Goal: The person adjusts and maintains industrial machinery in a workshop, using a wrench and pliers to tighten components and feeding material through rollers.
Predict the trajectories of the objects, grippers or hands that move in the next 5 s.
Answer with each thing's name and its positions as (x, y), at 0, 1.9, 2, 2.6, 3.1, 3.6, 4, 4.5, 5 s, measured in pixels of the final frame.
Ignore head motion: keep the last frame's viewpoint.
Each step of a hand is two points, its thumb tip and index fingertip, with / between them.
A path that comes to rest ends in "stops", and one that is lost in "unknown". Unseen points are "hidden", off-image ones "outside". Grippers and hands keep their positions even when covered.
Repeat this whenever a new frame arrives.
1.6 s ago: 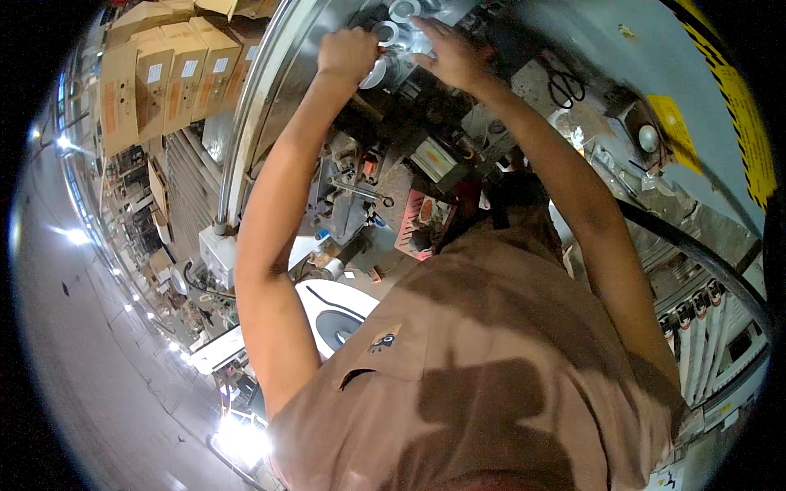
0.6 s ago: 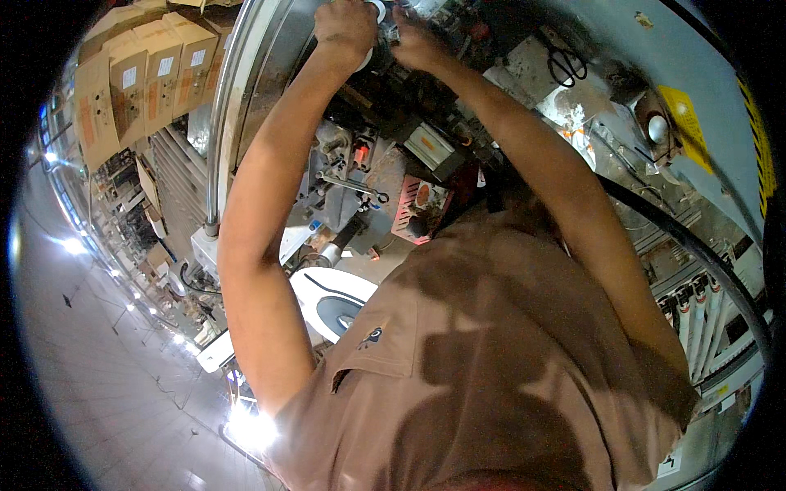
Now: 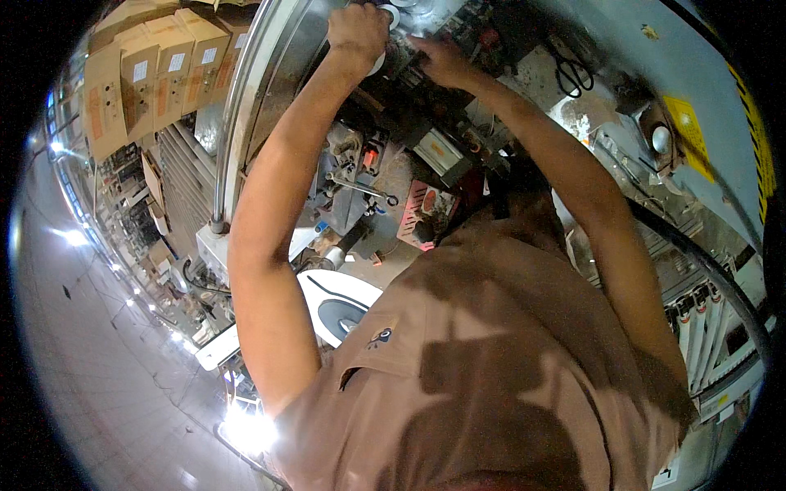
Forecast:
orange and black utility knife: hidden (372, 48) (377, 43) hidden hidden (385, 40) (317, 35) (318, 92) (349, 77)
left hand: (376, 28)/(368, 29) (364, 61)/(343, 56) (367, 57)/(347, 56) (376, 32)/(374, 32) (368, 42)/(361, 43) (370, 35)/(365, 34) (326, 45)/(300, 39) (318, 107)/(294, 105) (350, 89)/(332, 88)
right hand: (417, 57)/(412, 25) outside outside (408, 50)/(410, 18) (414, 45)/(413, 18) (437, 36)/(432, 15) (406, 42)/(401, 44) (389, 36)/(390, 43) outside

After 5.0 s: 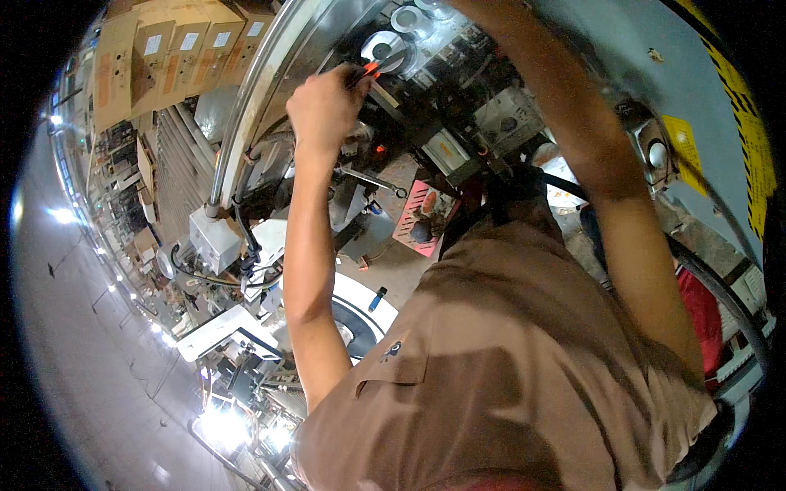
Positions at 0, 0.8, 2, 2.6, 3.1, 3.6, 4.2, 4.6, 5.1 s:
left hand: (369, 81)/(350, 79) (400, 30)/(393, 30) (418, 3)/(406, 3) (419, 9)/(411, 7) (422, 3)/(421, 1) (410, 8)/(411, 4) outside (422, 6)/(417, 2) (414, 10)/(408, 10)
right hand: outside (427, 53)/(428, 26) (456, 19)/outside (450, 37)/(457, 6) (440, 31)/(453, 2) (424, 59)/(424, 27) (444, 26)/(460, 0) (434, 31)/(452, 2) (435, 51)/(445, 18)

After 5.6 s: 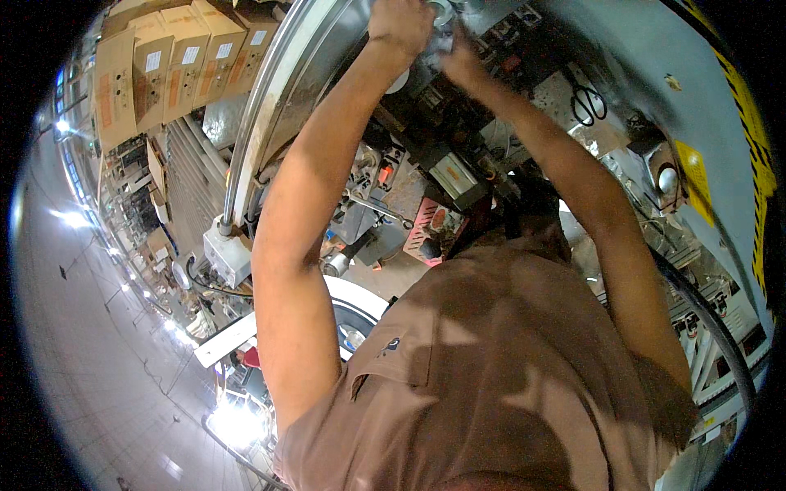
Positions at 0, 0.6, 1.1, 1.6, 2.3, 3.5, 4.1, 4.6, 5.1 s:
orange and black utility knife: hidden (424, 49) (394, 88) (425, 43) hidden hidden hidden hidden hidden
left hand: (420, 23)/(415, 20) (413, 56)/(396, 51) (392, 103)/(374, 88) (400, 50)/(390, 50) (428, 23)/(419, 20) (418, 24)/(416, 22) (455, 3)/outside outside outside
right hand: (438, 57)/(448, 25) (470, 54)/(476, 15) (470, 58)/(469, 50) (469, 24)/(462, 12) (447, 51)/(458, 21) (456, 74)/(451, 46) (479, 31)/(492, 7) (459, 29)/outside (467, 34)/(471, 2)

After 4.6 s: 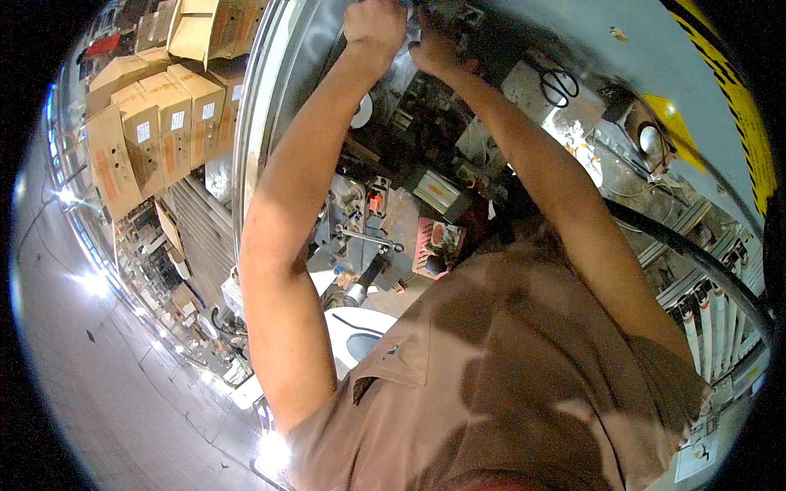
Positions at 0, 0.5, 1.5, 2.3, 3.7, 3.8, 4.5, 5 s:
left hand: (393, 16)/(387, 17) (390, 18)/(384, 17) (386, 19)/(381, 19) (387, 23)/(383, 20) (408, 91)/(391, 73) (409, 91)/(394, 71) (383, 25)/(373, 24) (407, 13)/(401, 12)
right hand: (414, 45)/(422, 11) (420, 49)/(416, 17) (422, 43)/(424, 11) (416, 68)/(416, 35) (457, 75)/(453, 70) (460, 74)/(456, 70) (475, 53)/(479, 37) (426, 29)/(429, 1)

